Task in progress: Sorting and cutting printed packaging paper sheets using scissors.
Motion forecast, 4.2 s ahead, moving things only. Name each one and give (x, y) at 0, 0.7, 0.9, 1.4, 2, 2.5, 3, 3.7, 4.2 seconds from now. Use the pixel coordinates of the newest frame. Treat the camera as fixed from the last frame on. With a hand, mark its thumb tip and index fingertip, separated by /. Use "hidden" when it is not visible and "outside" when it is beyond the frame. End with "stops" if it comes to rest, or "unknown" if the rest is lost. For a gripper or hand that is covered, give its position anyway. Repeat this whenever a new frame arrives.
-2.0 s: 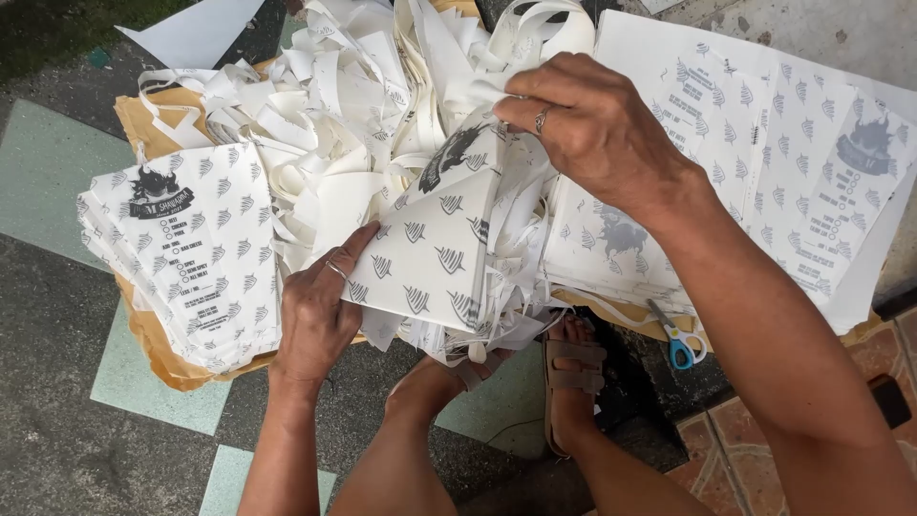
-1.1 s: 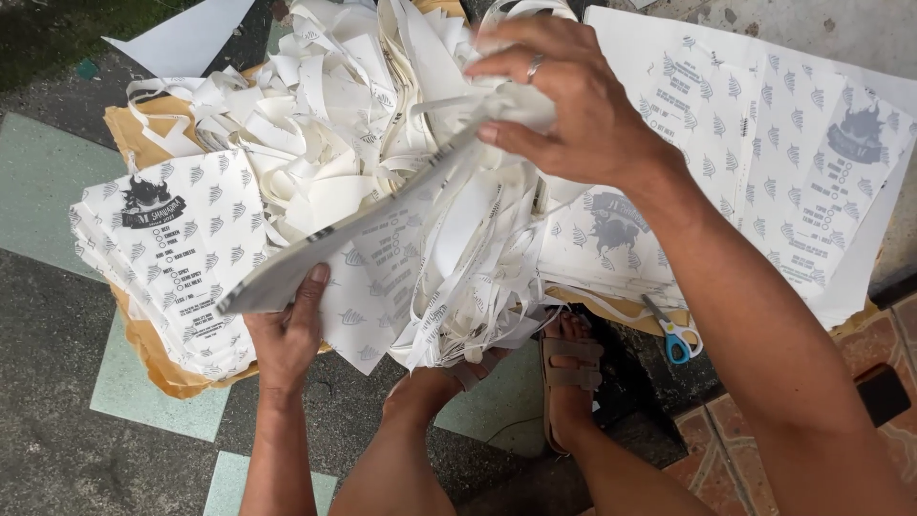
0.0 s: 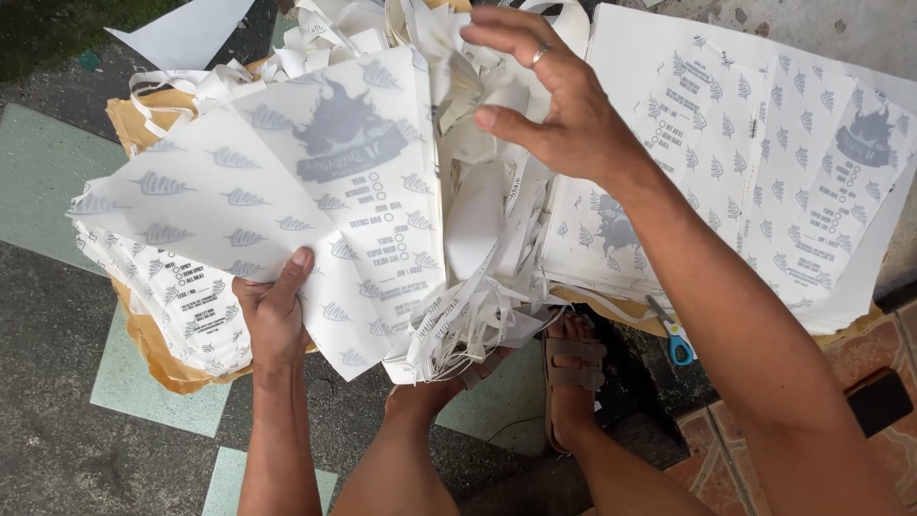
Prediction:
bundle of printed wrapper sheets: (322, 208) (347, 210) (357, 205) (370, 221) (380, 212) (361, 215) (346, 207) (359, 209) (374, 216)
left hand: (309, 253)/(300, 238) (330, 249)/(322, 237) (343, 245)/(339, 236) (350, 253)/(352, 246) (375, 255)/(376, 254) (354, 261)/(343, 242) (342, 257)/(341, 253) (349, 256)/(344, 245) (362, 256)/(358, 243)
right hand: (476, 118)/(464, 39) (462, 127)/(465, 118) (468, 126)/(467, 110) (478, 142)/(469, 130) (478, 115)/(475, 100) (487, 141)/(459, 114) (466, 118)/(495, 70) (459, 162)/(465, 129) (474, 138)/(476, 140)

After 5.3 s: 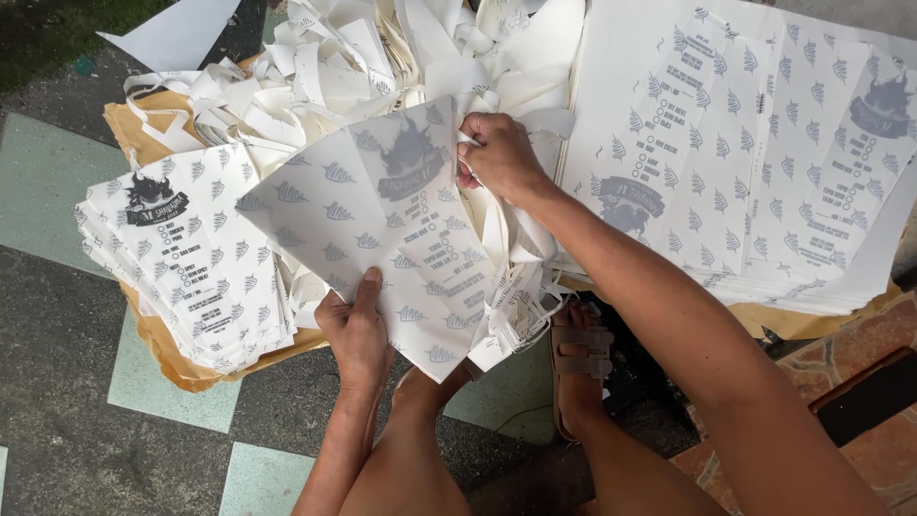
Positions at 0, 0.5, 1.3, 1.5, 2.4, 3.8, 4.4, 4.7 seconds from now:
bundle of printed wrapper sheets: (384, 229) (393, 232) (387, 236) (392, 233) (392, 240) (264, 149) (273, 154) (276, 148)
left hand: (372, 269)/(380, 271) (388, 270)/(393, 273) (389, 282)/(387, 279) (392, 289)/(391, 286) (381, 287)/(390, 281) (271, 198)/(264, 199) (295, 205)/(295, 201) (287, 205)/(288, 204)
right hand: (458, 145)/(454, 154) (465, 153)/(464, 162) (455, 145)/(461, 145) (458, 138)/(464, 141) (465, 146)/(467, 149) (433, 257)/(431, 232) (426, 254)/(417, 213) (438, 267)/(431, 222)

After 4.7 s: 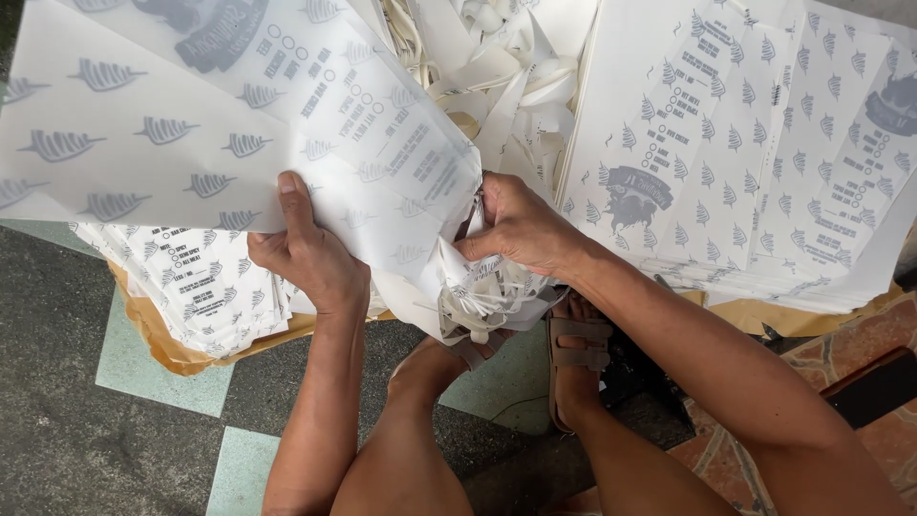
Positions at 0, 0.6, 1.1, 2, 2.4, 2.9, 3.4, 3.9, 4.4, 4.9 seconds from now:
bundle of printed wrapper sheets: (272, 122) (268, 145) (272, 133) (284, 138) (286, 138) (285, 136) (274, 125) (405, 175) (364, 78) (373, 75)
left hand: (283, 184)/(285, 183) (285, 182)/(299, 186) (282, 181)/(284, 184) (289, 186)/(292, 188) (289, 190)/(291, 191) (291, 184)/(287, 183) (286, 174)/(293, 180) (331, 118)/(334, 74) (450, 65)/(458, 46) (458, 45)/(467, 43)
right hand: (440, 253)/(434, 206) (433, 241)/(438, 190) (442, 229)/(437, 207) (462, 234)/(471, 231) (459, 225)/(463, 220) (457, 230)/(457, 222) (405, 275)/(420, 205) (450, 211)/(442, 197) (459, 190)/(468, 177) (463, 197)/(457, 138)

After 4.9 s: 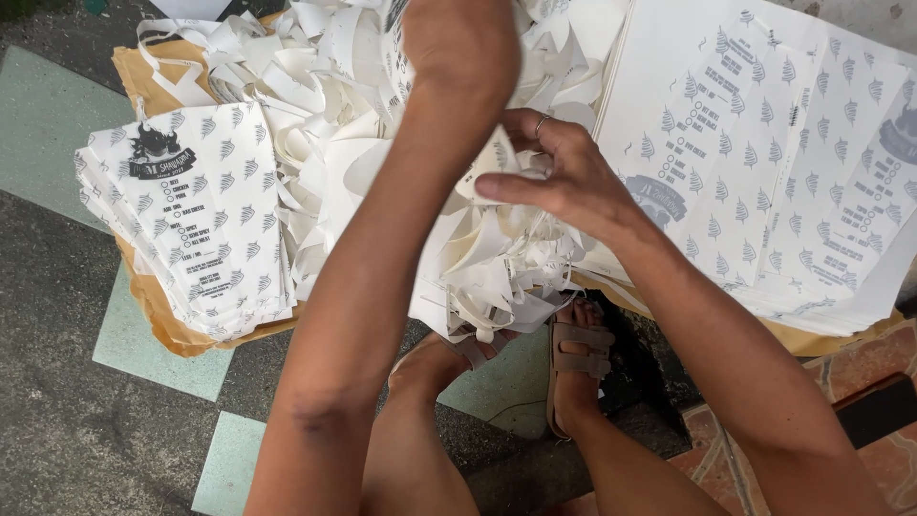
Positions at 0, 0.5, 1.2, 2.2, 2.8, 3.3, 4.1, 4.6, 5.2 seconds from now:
bundle of printed wrapper sheets: (401, 64) (356, 86) (356, 86) (351, 296) (381, 331) (312, 331) (211, 292) (343, 300) (339, 291)
blue-handled scissors: (687, 324) (687, 324) (687, 324) (687, 324) (687, 324) (687, 324) (624, 256) (694, 329) (553, 301)
left hand: (485, 42)/(494, 41) (343, 127)/(345, 117) (348, 131)/(347, 114) (321, 256)/(381, 271) (345, 332)/(351, 322) (247, 352)/(220, 314) (224, 334)/(182, 297) (285, 324)/(242, 268) (282, 338)/(266, 309)
right hand: (486, 190)/(482, 132) (498, 142)/(488, 126) (481, 172)/(491, 168) (432, 340)/(391, 341) (461, 341)/(417, 359) (480, 290)/(461, 252) (637, 277)/(641, 263) (684, 356)/(673, 343) (570, 334)/(560, 324)

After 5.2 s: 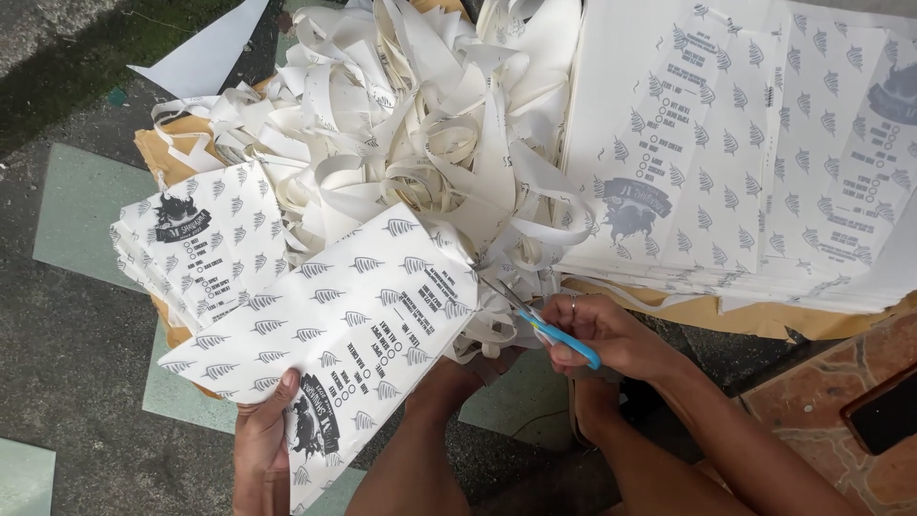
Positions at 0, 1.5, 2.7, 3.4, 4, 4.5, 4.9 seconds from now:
bundle of printed wrapper sheets: (344, 330) (322, 370) (334, 371) (339, 360) (336, 366) (341, 374) (337, 365)
blue-handled scissors: (536, 321) (491, 305) stops
left hand: (294, 380)/(278, 354) (256, 408)/(225, 370) (264, 409)/(239, 372) (271, 401)/(252, 365) stops
right hand: (551, 354)/(544, 343) (496, 333)/(502, 323) (498, 333)/(499, 325) (498, 321)/(504, 328) (500, 326)/(501, 329) (505, 325)/(504, 329) (498, 321)/(503, 331)

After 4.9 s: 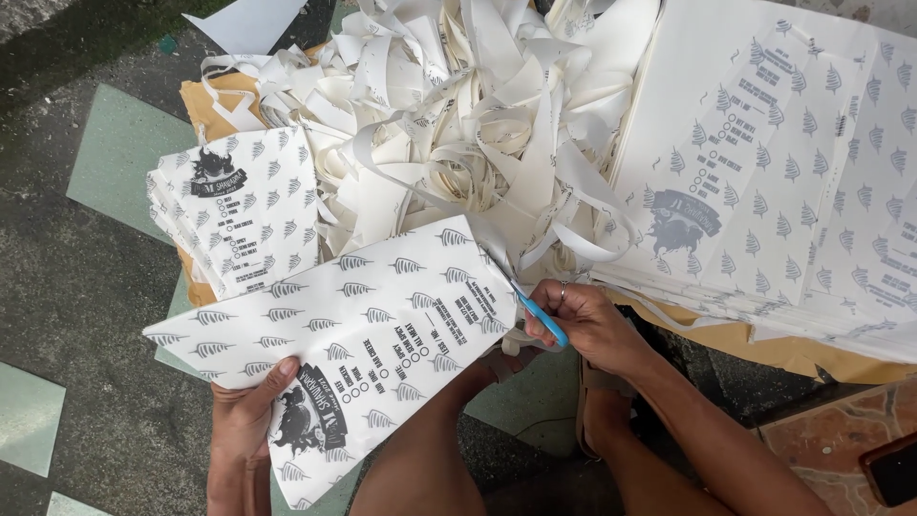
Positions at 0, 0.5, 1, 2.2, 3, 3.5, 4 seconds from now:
bundle of printed wrapper sheets: (361, 341) (360, 341) (358, 345) (336, 351) (329, 333) stops
blue-handled scissors: (527, 302) (528, 303) (524, 301) (524, 317) (512, 314) stops
left hand: (294, 366)/(275, 324) (292, 365)/(269, 316) (283, 363)/(255, 311) (271, 353)/(252, 300) (266, 334)/(250, 275) (266, 334)/(241, 266) (265, 330)/(249, 271)
right hand: (531, 317)/(536, 328) (533, 325)/(534, 327) (525, 327)/(531, 326) (527, 340)/(537, 342) (523, 334)/(527, 345) (522, 340)/(528, 339) (526, 339)/(521, 339)

